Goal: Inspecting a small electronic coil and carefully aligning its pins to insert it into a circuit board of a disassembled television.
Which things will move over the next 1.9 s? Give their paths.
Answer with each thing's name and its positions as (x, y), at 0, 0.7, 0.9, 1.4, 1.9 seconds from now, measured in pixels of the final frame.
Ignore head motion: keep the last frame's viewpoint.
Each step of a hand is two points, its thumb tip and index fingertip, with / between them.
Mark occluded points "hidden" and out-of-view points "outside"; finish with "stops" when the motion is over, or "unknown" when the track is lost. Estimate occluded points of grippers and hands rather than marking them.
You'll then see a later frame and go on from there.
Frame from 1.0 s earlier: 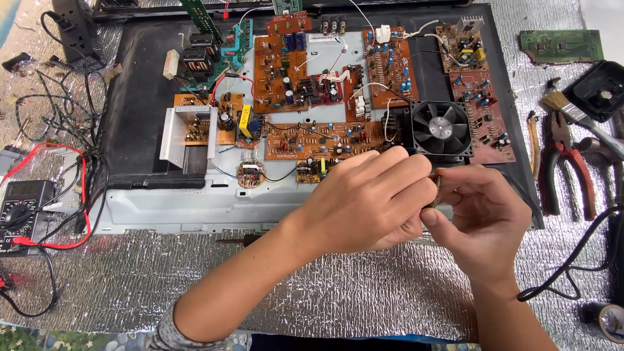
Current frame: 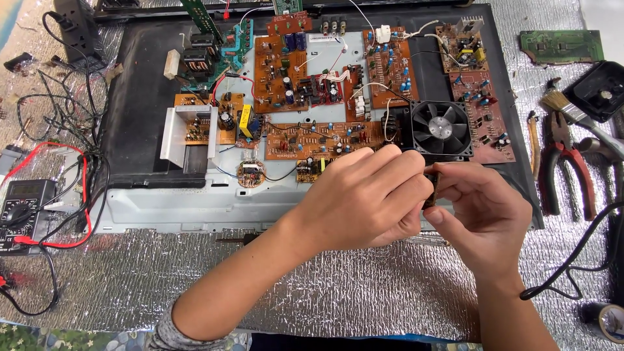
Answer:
small circuit board with coil: (431, 189) (439, 182) (460, 179) (442, 185) (443, 185)
right hand: (426, 214)/(441, 167) (435, 200)/(459, 169) (461, 197)/(481, 166) (442, 206)/(461, 170) (434, 209)/(462, 174)

